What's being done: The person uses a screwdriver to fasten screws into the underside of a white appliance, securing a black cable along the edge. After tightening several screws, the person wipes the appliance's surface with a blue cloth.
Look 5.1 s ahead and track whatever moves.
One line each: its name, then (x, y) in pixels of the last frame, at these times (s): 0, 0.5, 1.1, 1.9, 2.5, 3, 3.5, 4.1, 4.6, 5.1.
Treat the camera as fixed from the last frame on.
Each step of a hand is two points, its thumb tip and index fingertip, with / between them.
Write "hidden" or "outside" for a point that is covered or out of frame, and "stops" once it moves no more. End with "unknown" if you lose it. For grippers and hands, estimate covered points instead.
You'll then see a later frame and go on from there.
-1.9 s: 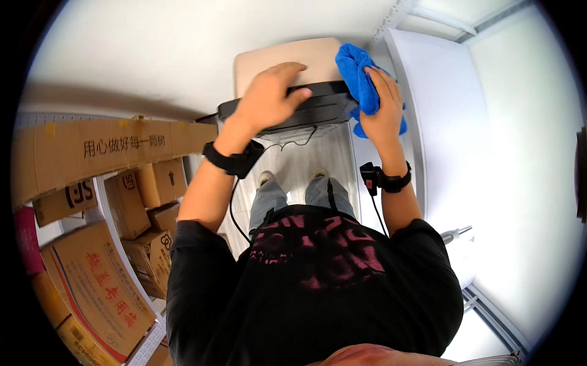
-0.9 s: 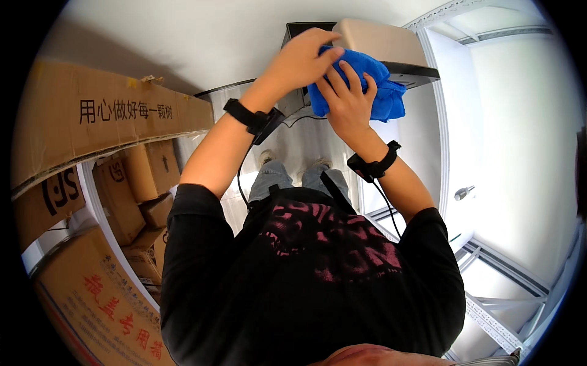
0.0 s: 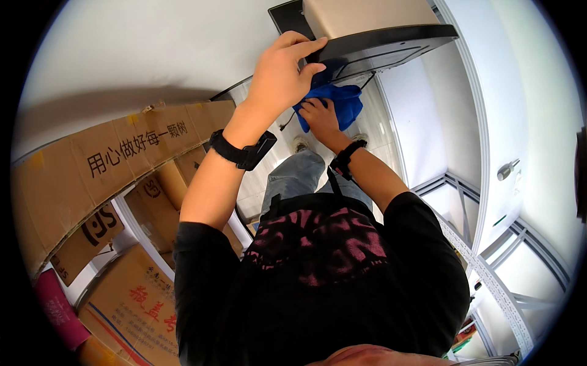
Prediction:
blue cloth: (336, 103) (412, 83) (375, 62) (402, 56) (351, 83) (325, 81) (426, 53) (337, 82) (342, 101) (384, 81)
left hand: (319, 65)/(325, 40) (315, 65)/(336, 28) (305, 62)/(345, 25) (302, 63)/(344, 27) (305, 64)/(346, 29) (306, 65)/(344, 29) (309, 69)/(341, 29) (316, 71)/(334, 27) (317, 78)/(339, 29) (311, 72)/(337, 27)
right hand: (312, 117)/(304, 110) (411, 98)/(430, 79) (365, 74)/(374, 58) (399, 69)/(414, 51) (347, 95)/(364, 74) (322, 93)/(334, 72) (421, 56)/(446, 40) (316, 93)/(309, 84) (327, 106)/(315, 97) (386, 79)/(407, 70)

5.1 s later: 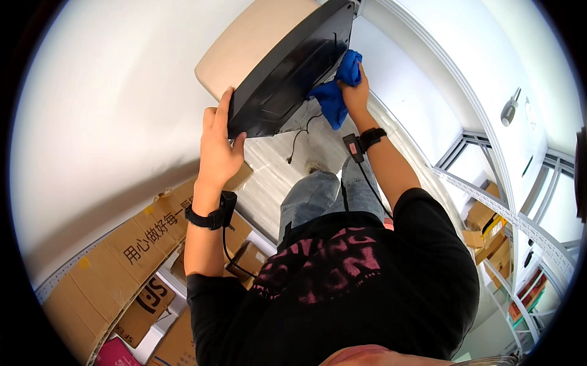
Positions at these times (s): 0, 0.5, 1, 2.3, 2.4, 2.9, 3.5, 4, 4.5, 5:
blue cloth: (338, 86) (338, 77) (292, 69) (293, 124) (288, 136) (354, 85) (331, 91) (326, 90) (340, 105) (299, 115)
left hand: (240, 136)/(231, 89) (239, 133)/(231, 87) (233, 133)/(231, 87) (238, 132)/(233, 88) (241, 130)/(228, 87) (280, 132)/(263, 127) (271, 126)/(255, 121) (270, 126)/(255, 121) (277, 124)/(261, 120) (279, 126)/(274, 122)
right hand: (339, 83)/(356, 62) (338, 71)/(358, 53) (292, 88)/(291, 60) (300, 135)/(295, 114) (299, 145)/(290, 125) (360, 92)/(356, 74) (324, 97)/(324, 93) (322, 96)/(318, 93) (337, 108)/(340, 99) (299, 122)/(293, 121)

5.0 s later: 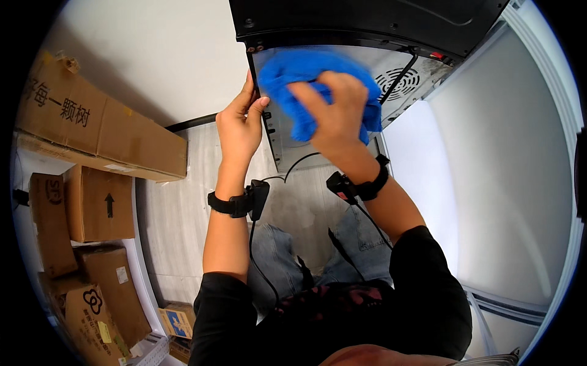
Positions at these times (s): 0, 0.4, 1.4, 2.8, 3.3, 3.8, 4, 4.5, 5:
blue cloth: (316, 87) (326, 86) (314, 147) (364, 125) (320, 140) (338, 142) (357, 142) (284, 162) (344, 157)
black power cord: (305, 157) (305, 157) (305, 157) (283, 119) (270, 121) (272, 119) (271, 119) (272, 118) (277, 118)
left hand: (261, 100)/(258, 89) (266, 98)/(256, 74) (261, 97)/(250, 77) (270, 121)/(254, 92) (273, 114)/(264, 100) (269, 114)/(260, 100) (269, 117)/(257, 95) (270, 116)/(260, 100) (271, 115)/(264, 104)
right hand: (303, 104)/(297, 85) (310, 105)/(302, 88) (304, 156)/(300, 144) (355, 134)/(358, 126) (312, 149)/(307, 141) (332, 151)/(336, 141) (349, 147)/(366, 136) (283, 174)/(288, 156) (341, 160)/(353, 152)

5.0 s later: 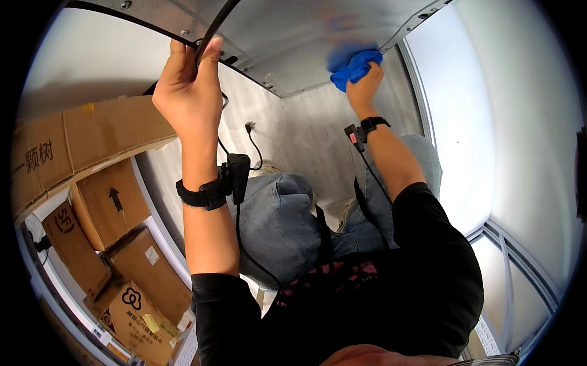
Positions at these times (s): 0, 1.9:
blue cloth: (355, 69) (384, 29)
left hand: (214, 42)/(201, 31) (210, 54)/(190, 33)
right hand: (352, 73)/(367, 61) (371, 25)/(422, 11)

